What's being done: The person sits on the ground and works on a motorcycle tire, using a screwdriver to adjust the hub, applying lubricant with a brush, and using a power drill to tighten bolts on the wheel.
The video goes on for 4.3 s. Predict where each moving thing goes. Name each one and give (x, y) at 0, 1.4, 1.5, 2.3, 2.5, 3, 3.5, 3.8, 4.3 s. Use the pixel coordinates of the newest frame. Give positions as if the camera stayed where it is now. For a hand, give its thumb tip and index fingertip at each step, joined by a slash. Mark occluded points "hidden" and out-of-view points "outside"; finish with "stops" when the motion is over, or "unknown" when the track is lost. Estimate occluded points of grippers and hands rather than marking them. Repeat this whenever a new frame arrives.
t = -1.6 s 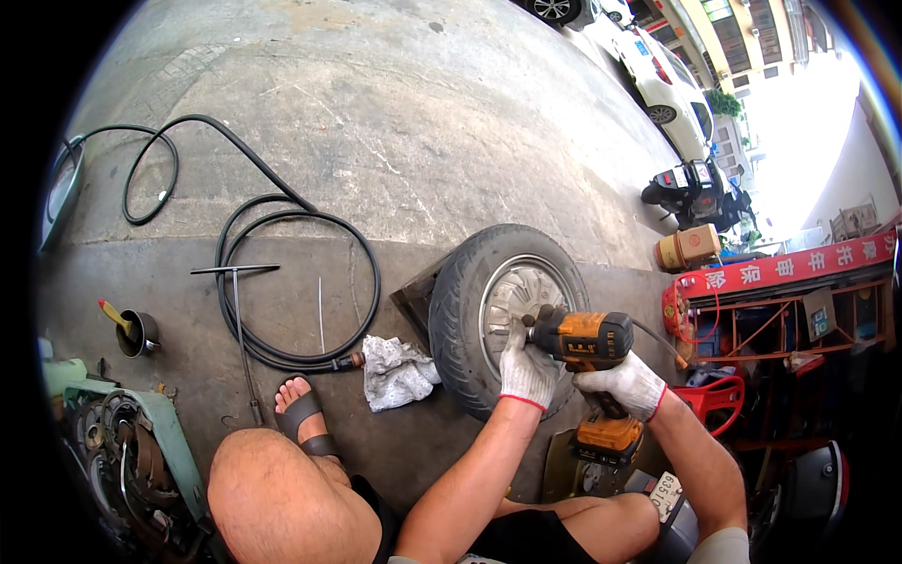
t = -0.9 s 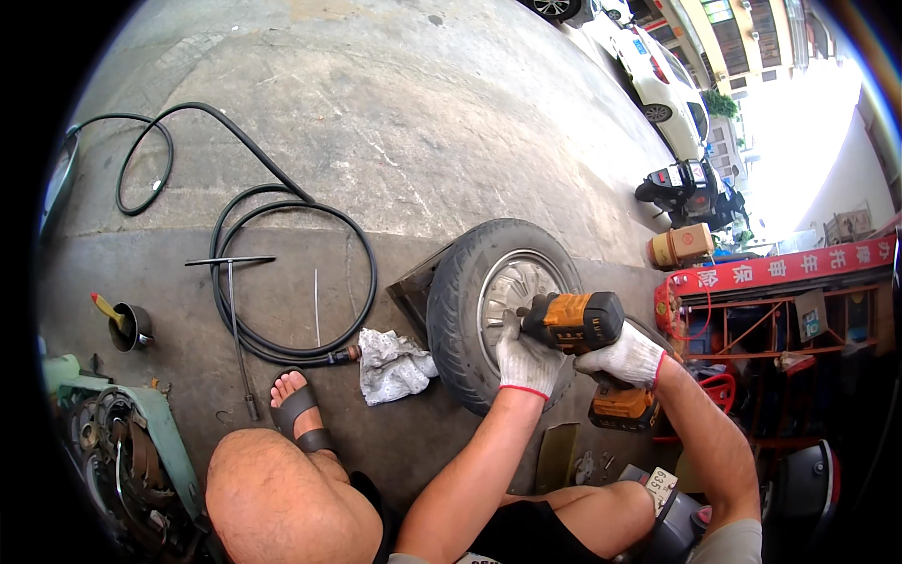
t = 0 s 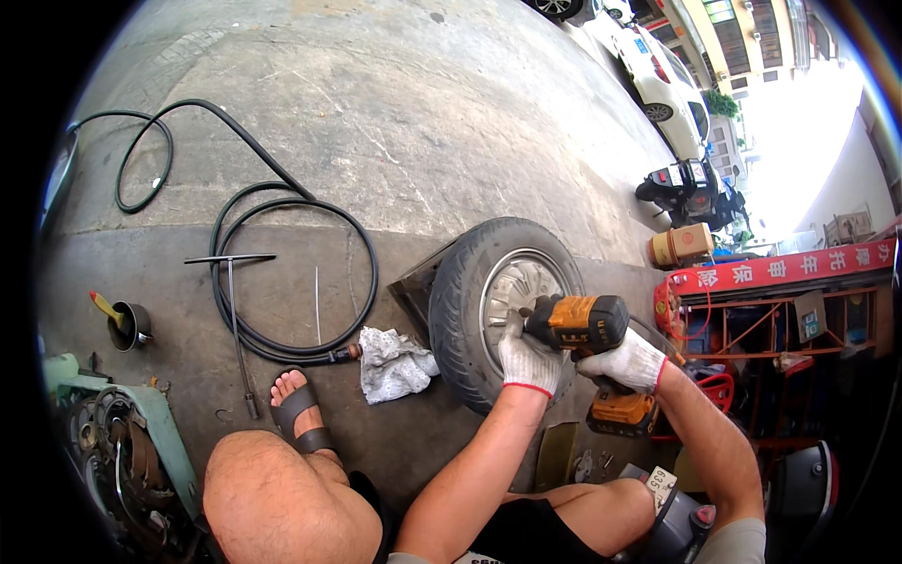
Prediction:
orange and black cordless impact driver: (586, 337) (626, 390) (625, 393) (624, 430) (623, 434) (599, 411) (591, 400) (588, 381) (588, 375)
left hand: (509, 312)/(528, 308) (499, 331)/(525, 316) (498, 329)/(521, 316) (525, 352)/(531, 358) (512, 357)/(522, 362) (536, 366)/(546, 381) (524, 359)/(536, 374) (518, 353)/(535, 370) (514, 349)/(533, 364)
right hand: (581, 365)/(572, 347) (612, 420)/(609, 400) (612, 423)/(609, 402) (607, 456)/(607, 438) (609, 457)/(609, 439) (586, 435)/(585, 414) (579, 427)/(576, 404) (587, 407)/(583, 389) (587, 407)/(585, 394)

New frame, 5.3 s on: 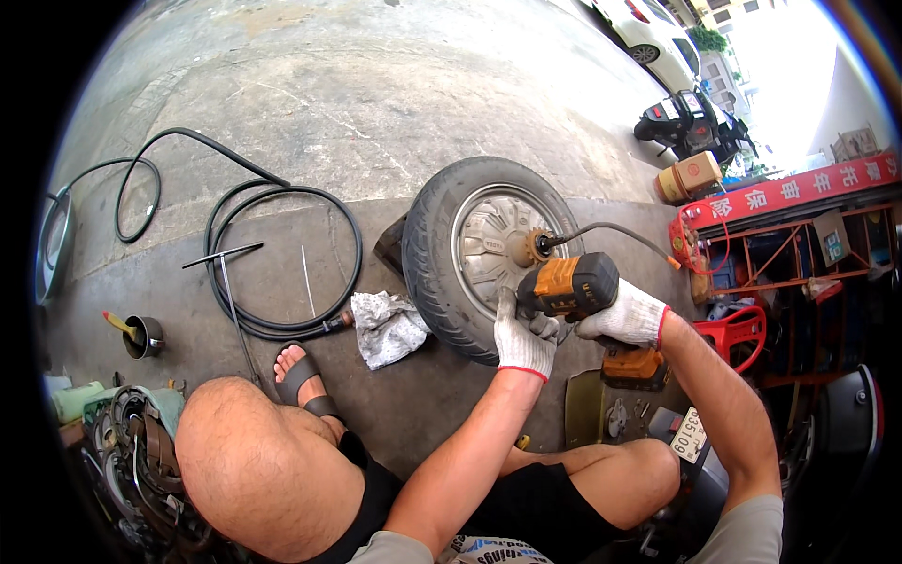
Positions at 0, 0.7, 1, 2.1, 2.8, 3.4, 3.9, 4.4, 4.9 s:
orange and black cordless impact driver: (576, 296) (577, 297) (579, 300) (569, 299) (604, 319) (614, 331) (609, 339) (594, 337) (595, 337)
left hand: (502, 287)/(522, 291) (503, 287)/(522, 289) (504, 288)/(520, 300) (479, 288)/(478, 286) (485, 299)/(475, 290) (472, 294)/(454, 283) (465, 290)/(449, 279) (474, 293)/(455, 282) (482, 288)/(465, 283)
right hand: (583, 331)/(575, 317) (585, 334)/(579, 322) (588, 332)/(582, 317) (579, 337)/(581, 322) (598, 356)/(591, 337) (609, 365)/(608, 356) (606, 371)/(604, 365) (592, 369)/(591, 359) (595, 370)/(594, 357)

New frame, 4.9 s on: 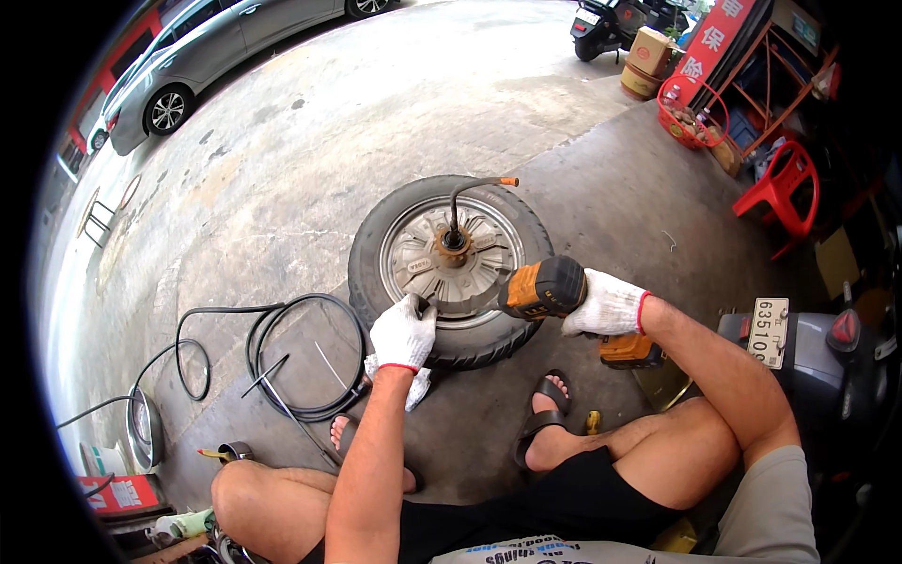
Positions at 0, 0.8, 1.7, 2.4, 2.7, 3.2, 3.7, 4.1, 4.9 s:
orange and black cordless impact driver: (551, 295) (520, 270) (515, 274) (528, 270) (570, 264) (580, 265) (572, 257) (550, 239) (552, 239)
left hand: (433, 305)/(422, 308) (436, 305)/(428, 305) (435, 305)/(427, 306) (481, 311)/(474, 305) (483, 311)/(477, 306) (479, 307)/(468, 300) (455, 287)/(445, 290) (447, 283)/(438, 285) (444, 283)/(438, 286)
right hand: (568, 329)/(566, 315) (553, 290)/(551, 277) (551, 291)/(551, 278) (560, 293)/(563, 280) (591, 298)/(590, 282) (596, 296)/(596, 288) (590, 289)/(590, 280) (586, 258)/(587, 247) (585, 267)/(585, 260)

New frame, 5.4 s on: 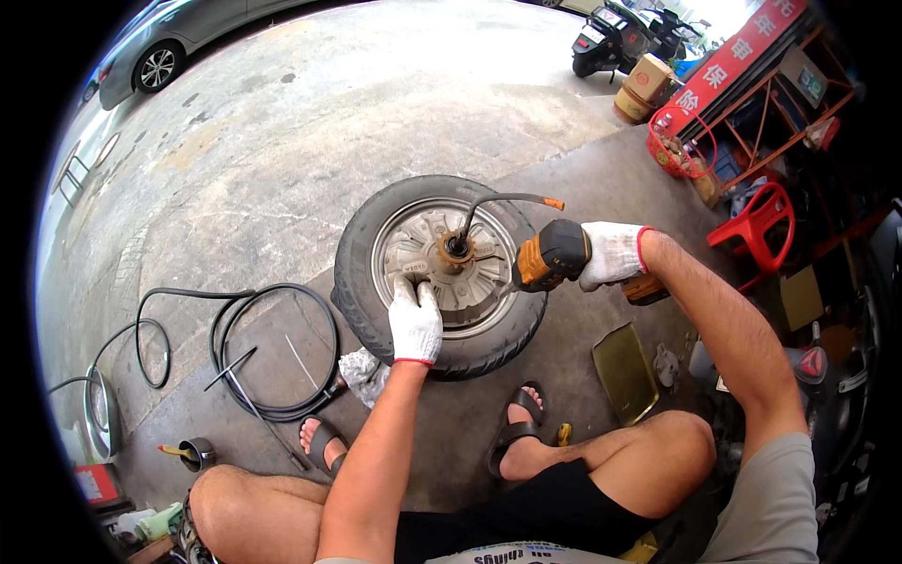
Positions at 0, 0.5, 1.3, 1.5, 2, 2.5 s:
orange and black cordless impact driver: (558, 257) (576, 271) (594, 272) (586, 267) (588, 270) (581, 259)
left hand: (424, 282)/(418, 278) (487, 307)/(496, 307) (489, 309)/(489, 311) (489, 310)/(490, 311) (488, 308)/(490, 309) (493, 297)/(490, 288)
right hand: (591, 288)/(587, 277) (601, 296)/(600, 283) (594, 302)/(595, 295) (587, 298)/(589, 291) (589, 300)/(591, 294) (587, 289)/(587, 283)

